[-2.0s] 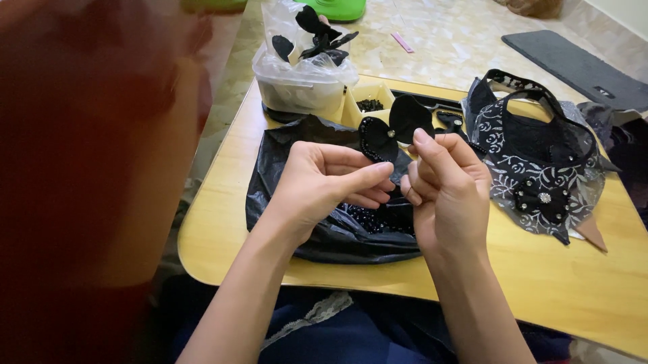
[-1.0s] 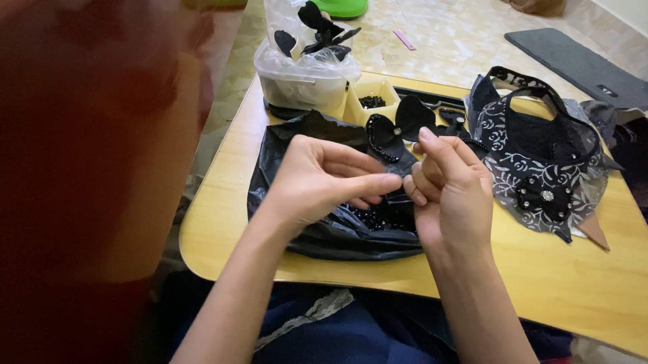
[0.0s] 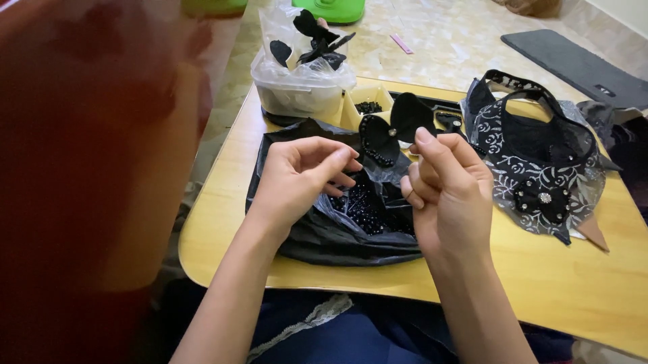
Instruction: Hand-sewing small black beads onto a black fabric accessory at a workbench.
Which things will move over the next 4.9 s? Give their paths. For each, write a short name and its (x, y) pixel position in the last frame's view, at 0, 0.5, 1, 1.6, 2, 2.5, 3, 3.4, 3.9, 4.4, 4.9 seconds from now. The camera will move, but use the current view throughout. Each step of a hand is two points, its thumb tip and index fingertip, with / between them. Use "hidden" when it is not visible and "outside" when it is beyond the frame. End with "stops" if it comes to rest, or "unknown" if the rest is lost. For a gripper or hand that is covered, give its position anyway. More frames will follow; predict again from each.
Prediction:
black beaded fabric bow: (395, 129) (373, 161) (325, 163) (328, 160) (330, 153) (327, 174) (335, 153) (333, 155) (324, 151) (313, 160) (327, 168)
thin sewing needle: hidden hidden hidden hidden hidden hidden hidden (376, 150) (362, 154) (407, 137) hidden
left hand: (348, 152)/(357, 150) (310, 115)/(349, 141) (338, 150)/(334, 151) (334, 145)/(331, 141) (323, 140)/(321, 135) (347, 155)/(328, 163) (337, 146)/(327, 145) (336, 143)/(343, 145) (323, 142)/(328, 141) (320, 138)/(320, 139) (329, 146)/(323, 137)
right hand: (423, 132)/(416, 144) (395, 154)/(398, 166) (390, 150)/(394, 142) (423, 144)/(414, 141) (431, 137)/(420, 131) (431, 137)/(419, 127) (427, 136)/(418, 134) (382, 157)/(383, 157) (376, 167)/(374, 161) (417, 147)/(411, 143) (387, 162)/(386, 145)

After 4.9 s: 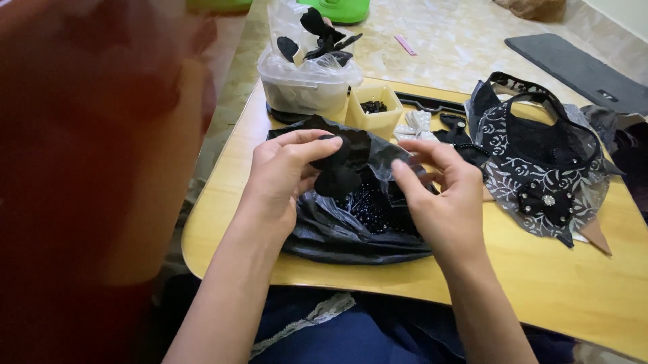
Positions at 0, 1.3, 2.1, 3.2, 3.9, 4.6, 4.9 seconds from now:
black beaded fabric bow: (335, 168) (353, 181) (354, 177) (334, 157) (345, 152) stops
left hand: (338, 145)/(332, 136) (351, 158)/(358, 156) (350, 141)/(355, 154) (356, 172)/(321, 126) (358, 160)/(340, 127) stops
right hand: (396, 163)/(395, 146) (388, 163)/(386, 169) (414, 155)/(406, 170) (488, 135)/(464, 142) (381, 170)/(379, 180) stops

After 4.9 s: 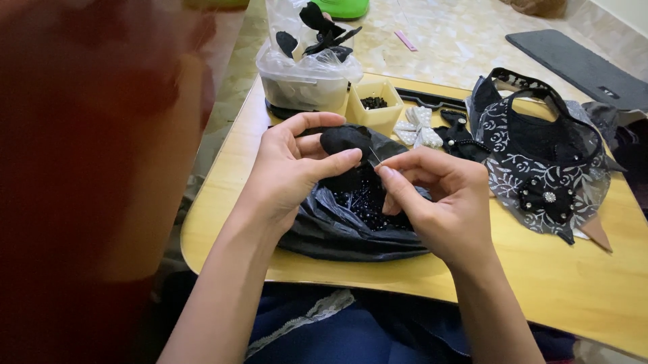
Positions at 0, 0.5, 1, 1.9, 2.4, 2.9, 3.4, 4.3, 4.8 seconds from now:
black beaded fabric bow: (345, 148) (345, 148) (351, 159) (345, 140) (336, 127) (353, 130) (358, 135) (333, 149) (356, 189)
thin sewing needle: (376, 156) (374, 155) (371, 150) (377, 144) (380, 141) (382, 141) (394, 138) hidden hidden
left hand: (358, 157)/(344, 124) (357, 156)/(347, 126) (369, 169)/(354, 134) (359, 148)/(333, 123) (352, 133)/(323, 110) (371, 142)/(340, 112) (376, 145)/(345, 117) (350, 155)/(325, 124) (363, 205)/(358, 165)
right hand: (380, 169)/(380, 178) (376, 170)/(376, 174) (379, 161)/(388, 168) (423, 122)/(424, 140) (384, 150)/(385, 147) (388, 148)/(384, 146) (412, 133)/(403, 132) (502, 121)/(499, 124) (482, 132)/(486, 139)

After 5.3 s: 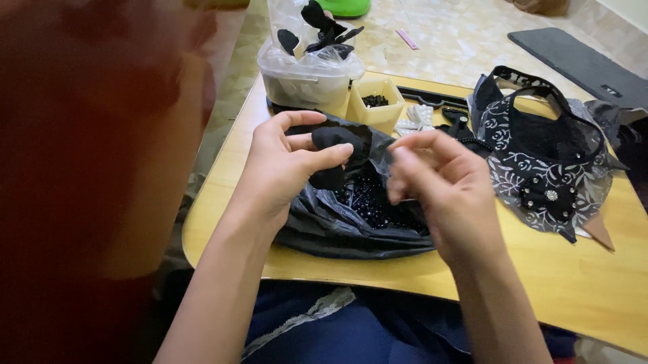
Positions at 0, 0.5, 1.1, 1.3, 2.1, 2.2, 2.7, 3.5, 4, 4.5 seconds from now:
black beaded fabric bow: (335, 151) (338, 148) (345, 146) (354, 154) (368, 172) (366, 171) (358, 164) (342, 121) (349, 125) (347, 124)
thin sewing needle: hidden (371, 150) (369, 147) (374, 150) (400, 144) (398, 144) (389, 143) (373, 142) stops
left hand: (350, 150)/(325, 120) (355, 148)/(329, 118) (362, 154)/(337, 120) (370, 167)/(349, 127) (377, 188)/(363, 144) (377, 188)/(361, 144) (368, 178)/(352, 139) (360, 128)/(324, 102) (366, 132)/(331, 104) (366, 131)/(330, 101)
right hand: (396, 155)/(394, 153) (376, 162)/(374, 167) (377, 161)/(381, 158) (380, 159)/(383, 154) (404, 145)/(404, 153) (411, 139)/(409, 152) (435, 127)/(434, 144) (372, 160)/(368, 156) (380, 156)/(377, 155) (375, 160)/(372, 161)

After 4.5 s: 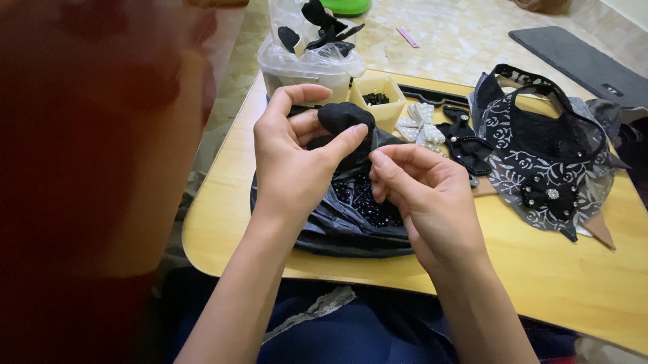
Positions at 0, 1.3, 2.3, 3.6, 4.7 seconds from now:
black beaded fabric bow: (346, 122) (364, 141) (346, 160) (355, 191) (367, 193)
thin sewing needle: (376, 141) (433, 147) hidden hidden hidden
small metal thread snips: hidden hidden (439, 161) (441, 161) (389, 197)
left hand: (365, 130)/(330, 100) (377, 157)/(353, 121) (359, 172)/(340, 131) (366, 167)/(371, 175) (380, 159)/(373, 174)
right hand: (374, 159)/(371, 159) (444, 138)/(443, 142) (500, 133)/(494, 144) (446, 168)/(450, 170) (393, 180)/(390, 225)

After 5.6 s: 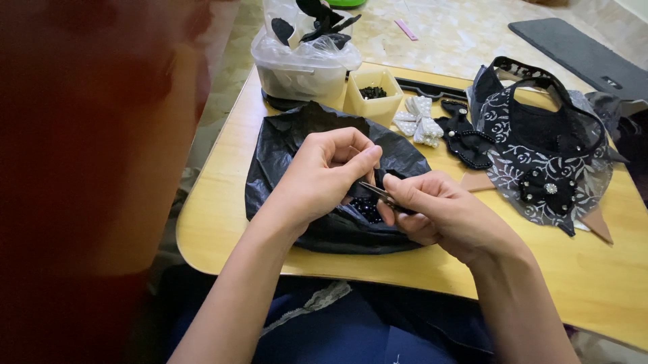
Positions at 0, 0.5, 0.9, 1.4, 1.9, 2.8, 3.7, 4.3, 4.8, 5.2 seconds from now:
black beaded fabric bow: (362, 187) (347, 184) (346, 187) (357, 193) (353, 183) (366, 201) (351, 175) (378, 175) (375, 183) (387, 148)
small metal thread snips: (385, 196) (423, 171) (445, 157) (437, 167) (437, 167) (437, 167) (437, 167) (437, 167) (437, 167) hidden
left hand: (380, 150)/(375, 168) (360, 144)/(356, 163) (352, 149)/(357, 159) (371, 155)/(377, 165) (364, 137)/(367, 151) (382, 160)/(381, 177) (348, 142)/(344, 128) (370, 153)/(369, 146) (378, 163)/(371, 161) (412, 160)/(389, 161)
right hand: (386, 178)/(391, 226) (424, 164)/(406, 187) (435, 161)/(433, 146) (437, 124)/(428, 113) (372, 143)/(362, 151) (456, 136)/(443, 143) (412, 153)/(400, 164) (388, 174)/(379, 155) (386, 181)/(383, 162) (397, 167)/(397, 162)

